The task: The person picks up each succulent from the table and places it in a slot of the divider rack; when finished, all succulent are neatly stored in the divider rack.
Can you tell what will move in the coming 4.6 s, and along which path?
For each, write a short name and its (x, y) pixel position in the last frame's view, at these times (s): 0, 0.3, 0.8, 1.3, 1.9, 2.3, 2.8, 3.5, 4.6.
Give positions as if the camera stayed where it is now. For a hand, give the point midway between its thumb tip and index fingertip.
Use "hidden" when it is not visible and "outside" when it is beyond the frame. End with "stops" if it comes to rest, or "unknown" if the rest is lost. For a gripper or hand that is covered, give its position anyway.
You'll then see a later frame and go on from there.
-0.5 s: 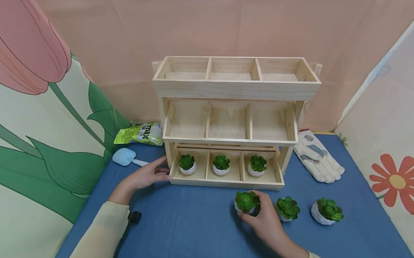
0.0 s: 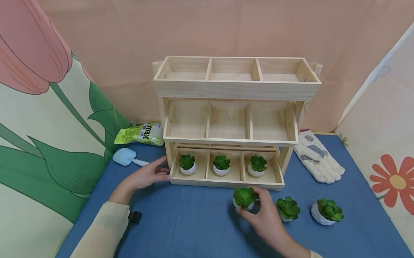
green succulent in white pot: (244, 199) (244, 191) (241, 176) (234, 159) (210, 130) (199, 120) (187, 116) (180, 120) (185, 127)
right hand: (240, 199) (239, 192) (237, 176) (229, 160) (206, 132) (194, 124) (184, 118) (178, 121) (183, 125)

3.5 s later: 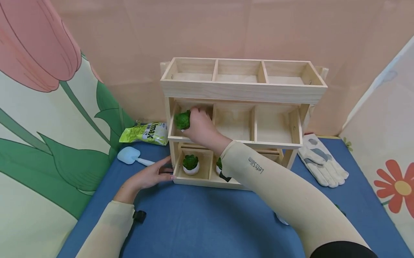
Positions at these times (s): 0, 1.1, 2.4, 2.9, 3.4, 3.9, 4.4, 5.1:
right hand: (183, 122) (188, 125) (247, 150) (273, 166) (286, 179) (286, 180) (287, 192) (286, 201)

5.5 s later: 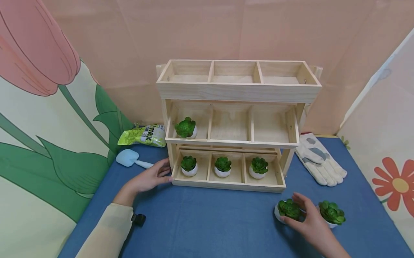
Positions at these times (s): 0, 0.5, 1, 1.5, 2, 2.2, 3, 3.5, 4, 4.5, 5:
green succulent in white pot: (288, 211) (288, 211) (289, 211) (289, 212) (289, 211) (289, 210) (290, 195) (289, 178) (277, 157) (259, 138) (243, 123)
right hand: (283, 202) (282, 206) (284, 208) (284, 209) (285, 209) (285, 208) (286, 193) (284, 177) (272, 157) (256, 139) (240, 124)

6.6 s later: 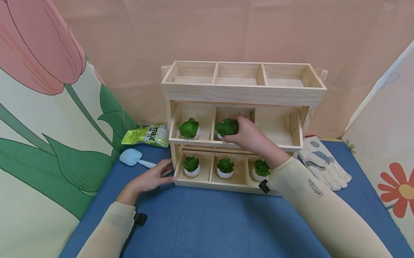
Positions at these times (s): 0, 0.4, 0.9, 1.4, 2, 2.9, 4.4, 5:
right hand: (223, 128) (228, 127) (273, 141) (321, 170) (343, 199) (333, 216) (329, 220) (329, 219)

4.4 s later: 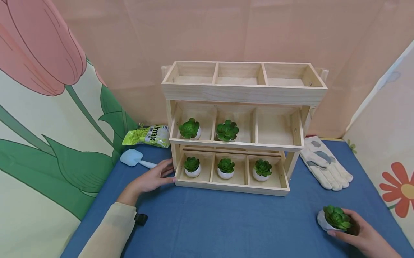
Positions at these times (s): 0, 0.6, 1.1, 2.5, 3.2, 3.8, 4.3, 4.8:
larger succulent in textured white pot: (334, 219) (335, 219) (337, 215) (315, 172) (300, 141) (290, 126) (279, 123) (273, 126)
right hand: (330, 220) (330, 219) (333, 215) (312, 173) (297, 143) (285, 128) (276, 127) (267, 129)

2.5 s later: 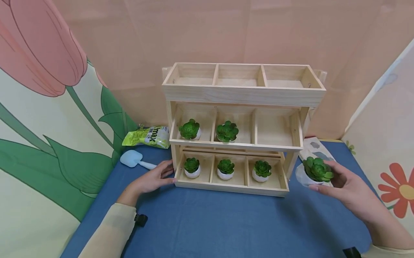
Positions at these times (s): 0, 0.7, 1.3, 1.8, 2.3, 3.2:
larger succulent in textured white pot: (314, 172) (300, 142) (289, 126) (278, 124) (273, 127) (273, 133)
right hand: (311, 174) (297, 144) (284, 128) (275, 127) (266, 130) (266, 133)

